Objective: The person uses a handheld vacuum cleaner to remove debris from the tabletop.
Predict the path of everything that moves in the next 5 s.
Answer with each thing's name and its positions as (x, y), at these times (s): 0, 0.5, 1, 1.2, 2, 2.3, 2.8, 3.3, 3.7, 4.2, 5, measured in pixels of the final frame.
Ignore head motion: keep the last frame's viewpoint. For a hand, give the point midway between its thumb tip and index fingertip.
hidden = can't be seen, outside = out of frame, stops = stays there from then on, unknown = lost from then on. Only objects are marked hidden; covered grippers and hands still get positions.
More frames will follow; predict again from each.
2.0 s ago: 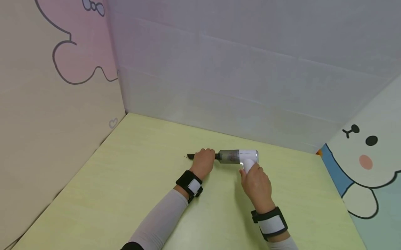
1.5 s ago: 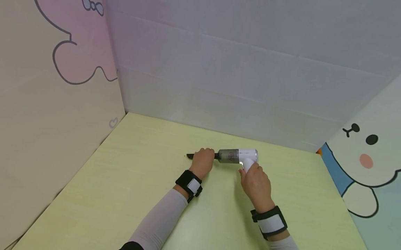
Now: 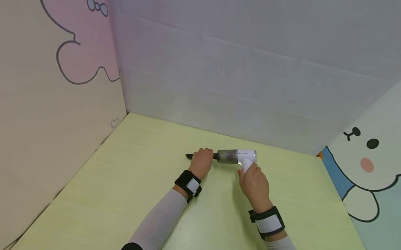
white handheld vacuum cleaner: (231, 156) (230, 155) (232, 155) (234, 155) (244, 160) (247, 162) (254, 164) (259, 167) (265, 169) (272, 170) (288, 173)
left hand: (209, 158) (208, 157) (210, 155) (212, 155) (218, 161) (221, 162) (227, 160) (233, 163) (238, 164) (246, 165) (261, 169)
right hand: (245, 171) (244, 170) (247, 170) (248, 170) (259, 176) (263, 179) (268, 181) (274, 185) (279, 186) (286, 188) (303, 191)

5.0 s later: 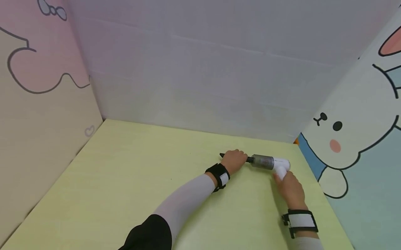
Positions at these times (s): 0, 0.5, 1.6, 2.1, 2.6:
white handheld vacuum cleaner: (266, 162) (273, 163) (278, 165) stops
left hand: (241, 161) (248, 161) (254, 164) (254, 164) (249, 162)
right hand: (280, 178) (287, 179) (294, 180) (294, 181) (295, 176)

